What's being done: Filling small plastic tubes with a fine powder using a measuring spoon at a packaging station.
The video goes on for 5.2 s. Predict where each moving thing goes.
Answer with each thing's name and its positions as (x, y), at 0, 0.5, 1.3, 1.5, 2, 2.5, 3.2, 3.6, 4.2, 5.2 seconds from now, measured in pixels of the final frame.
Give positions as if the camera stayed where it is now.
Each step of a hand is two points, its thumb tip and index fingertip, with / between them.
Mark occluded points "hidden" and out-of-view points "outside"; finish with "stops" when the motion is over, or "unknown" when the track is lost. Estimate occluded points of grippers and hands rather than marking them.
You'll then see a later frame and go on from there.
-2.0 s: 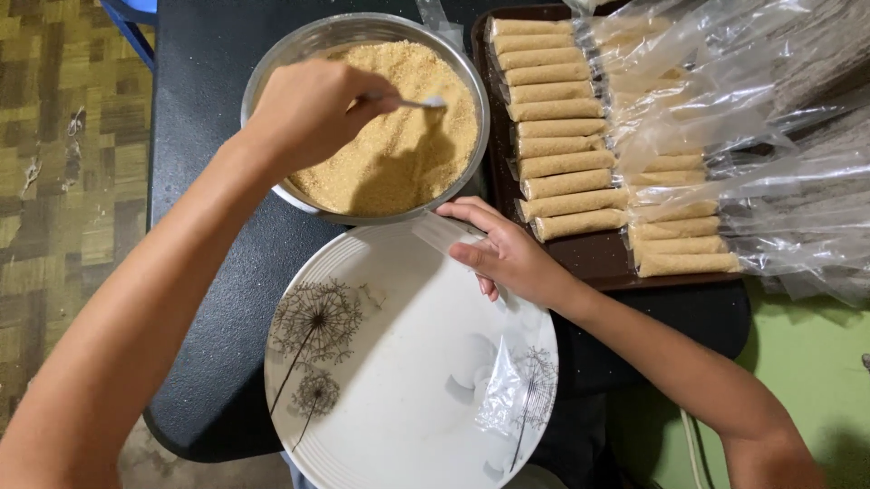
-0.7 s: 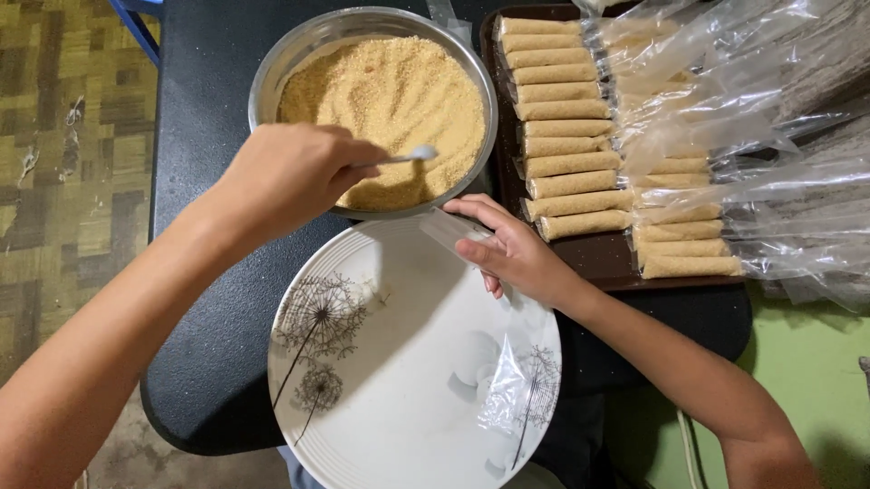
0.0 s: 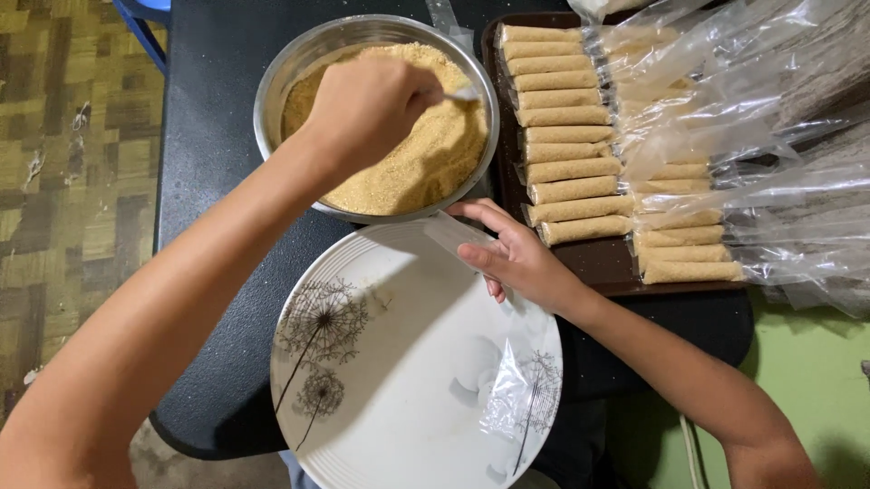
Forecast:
small grey measuring spoon: (451, 95) (386, 178) (411, 195) (382, 192) (433, 87) (376, 169) (425, 108) (369, 177) (441, 80) (444, 83)
left hand: (430, 87)/(426, 107) (367, 174)/(365, 178) (361, 211)/(387, 210) (326, 204)/(361, 205) (420, 85)/(393, 106) (367, 156)/(358, 165) (415, 114)/(388, 137) (355, 181)/(348, 189) (424, 74)/(404, 102) (427, 76)/(433, 89)
right hand: (462, 250)/(451, 210) (461, 252)/(444, 214) (464, 249)/(452, 218) (466, 248)/(453, 217) (462, 246)/(450, 216) (463, 246)/(453, 215) (464, 245)/(455, 212) (460, 245)/(453, 210) (467, 237)/(462, 207) (471, 233)/(467, 205)

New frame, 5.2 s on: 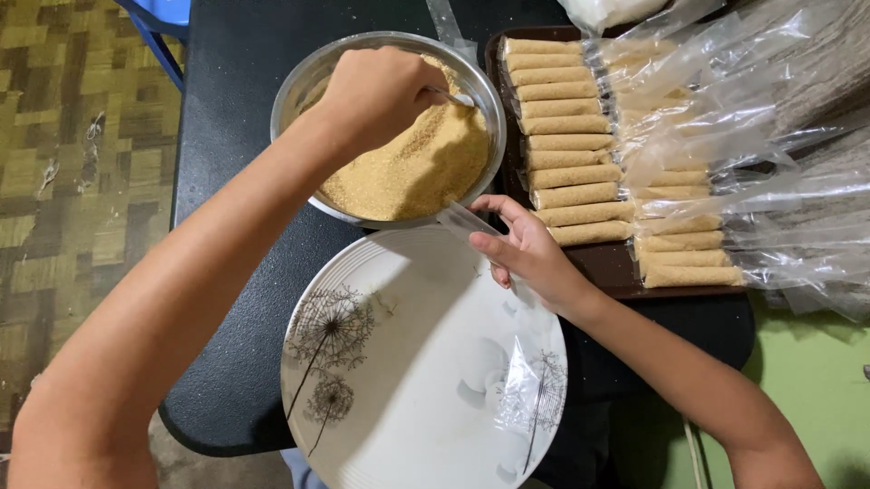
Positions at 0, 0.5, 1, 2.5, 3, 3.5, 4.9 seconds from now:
small grey measuring spoon: (450, 95) (411, 164) (458, 105) (429, 182) (465, 120) (435, 161) (378, 134)
left hand: (433, 88)/(439, 100) (400, 156)/(395, 170) (445, 94)/(440, 109) (389, 183)/(376, 205) (453, 130)/(434, 144) (415, 164)/(394, 178) (359, 130)/(373, 131)

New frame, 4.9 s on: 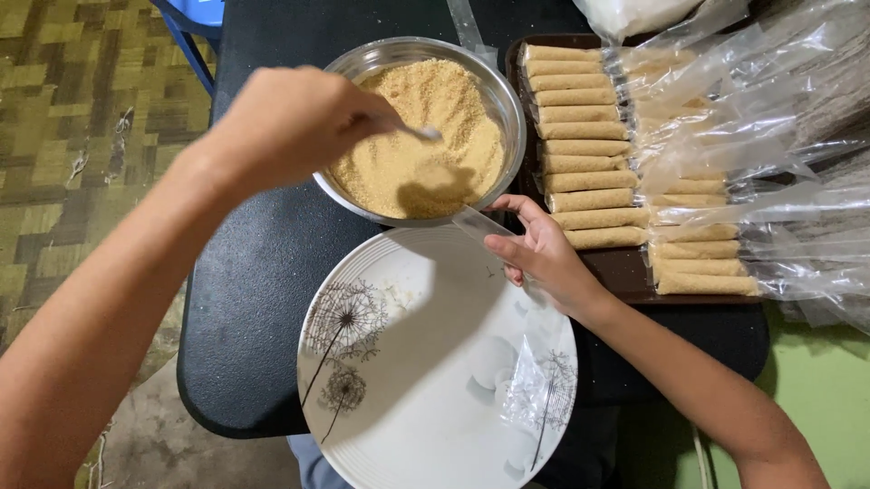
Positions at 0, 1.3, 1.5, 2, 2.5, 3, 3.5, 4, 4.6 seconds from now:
small grey measuring spoon: (405, 129) (379, 175) (357, 140) (331, 152) (334, 171) (339, 180) stops
clear plastic tube bag: (503, 250) (501, 255) (502, 270) (496, 275) (492, 273) (493, 276) (494, 273) (490, 271) (503, 270)
left hand: (386, 125)/(399, 126) (354, 185)/(355, 194) (326, 153)/(324, 165) (315, 157)/(303, 173) (314, 176)/(323, 170) (333, 183)/(294, 144) (446, 263)/(449, 257) (434, 269)/(444, 251) (309, 228)/(297, 175)
right hand: (489, 239)/(491, 209) (487, 244)/(492, 209) (487, 261)/(480, 240) (474, 267)/(460, 262) (482, 268)/(454, 246) (490, 288)/(454, 248) (487, 288)/(460, 258) (483, 292)/(461, 288) (504, 255)/(472, 282)

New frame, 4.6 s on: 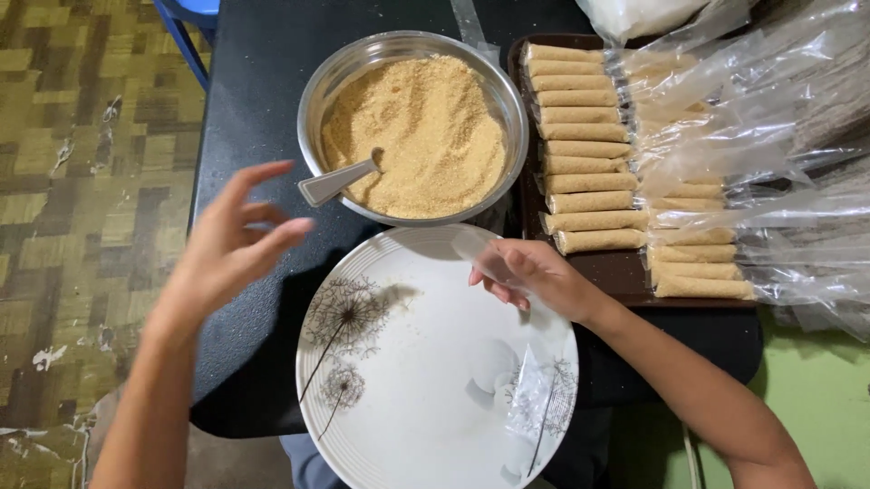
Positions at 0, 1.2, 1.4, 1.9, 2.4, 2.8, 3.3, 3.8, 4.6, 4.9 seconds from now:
small grey measuring spoon: (340, 178) (358, 157) (323, 146) (344, 166) (329, 161) (330, 160) (360, 201) (377, 222) (400, 253) (404, 254)
clear plastic tube bag: (507, 272) (503, 266) (504, 266) (494, 263) (488, 264) (486, 255) (487, 260) stops
left hand: (310, 226)/(297, 170) (333, 154)/(350, 147) (302, 144)/(321, 144) (321, 142)/(346, 166) (295, 132)/(318, 154) (287, 132)/(311, 159) (316, 191)/(342, 222) (347, 238)/(367, 258) (380, 300)/(387, 306) (384, 312)/(385, 312)
right hand: (510, 256)/(475, 283) (496, 242)/(473, 266) (498, 244)/(474, 265) (495, 250)/(466, 258) (472, 261)/(461, 266) (468, 257)/(458, 252) (468, 273)/(459, 268) (467, 277)/(456, 267) stops

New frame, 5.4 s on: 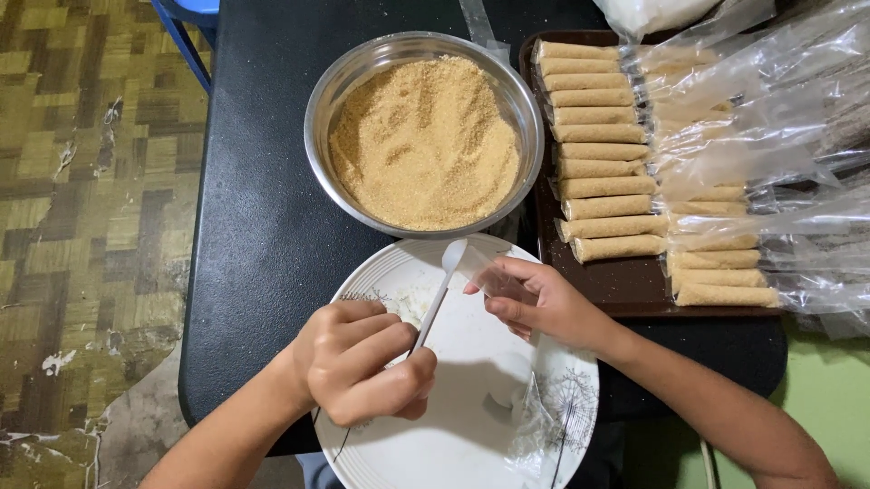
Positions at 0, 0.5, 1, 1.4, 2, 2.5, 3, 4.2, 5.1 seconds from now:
small grey measuring spoon: (434, 306) (437, 307) (440, 307) (341, 175) (352, 197) (352, 192) (375, 240) (412, 283) (432, 298)
clear plastic tube bag: (506, 287) (504, 288) (506, 288) (524, 295) (505, 290) stops
left hand: (425, 385)/(417, 356) (427, 386)/(421, 363) (429, 384)/(423, 364) (322, 186)/(340, 196) (321, 174)/(348, 191) (304, 165)/(327, 183) (323, 217)/(348, 249) (388, 307)/(403, 322) (418, 364)/(413, 348)
right hand: (488, 305)/(468, 293) (485, 305)/(467, 294) (484, 305)/(467, 296) (500, 310)/(486, 294) (490, 302)/(475, 295) (505, 276)/(474, 293) (498, 276)/(472, 292) (497, 280)/(473, 293) (499, 284)/(468, 292)

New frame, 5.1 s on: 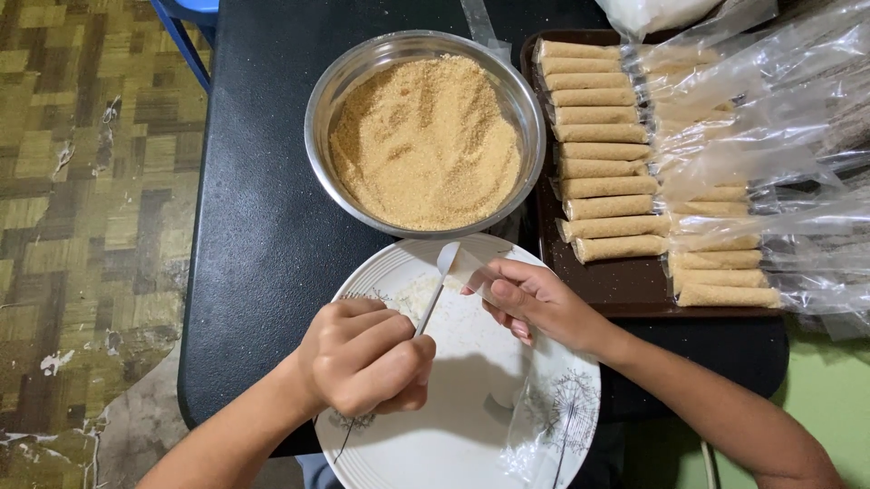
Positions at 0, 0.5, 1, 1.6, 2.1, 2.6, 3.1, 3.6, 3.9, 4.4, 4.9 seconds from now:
small grey measuring spoon: (431, 302) (434, 304) (435, 305) (440, 306) (345, 175) (353, 202) (351, 198) (369, 240) (381, 255) (398, 275) (408, 286)
left hand: (417, 368)/(411, 352) (431, 389)/(422, 353) (431, 382)/(422, 358) (430, 391)/(424, 362) (326, 199)/(345, 205) (318, 176)/(346, 195) (299, 173)/(322, 188) (307, 219)/(334, 249) (325, 254)/(355, 283) (357, 293)/(380, 311) (374, 318)/(385, 334)

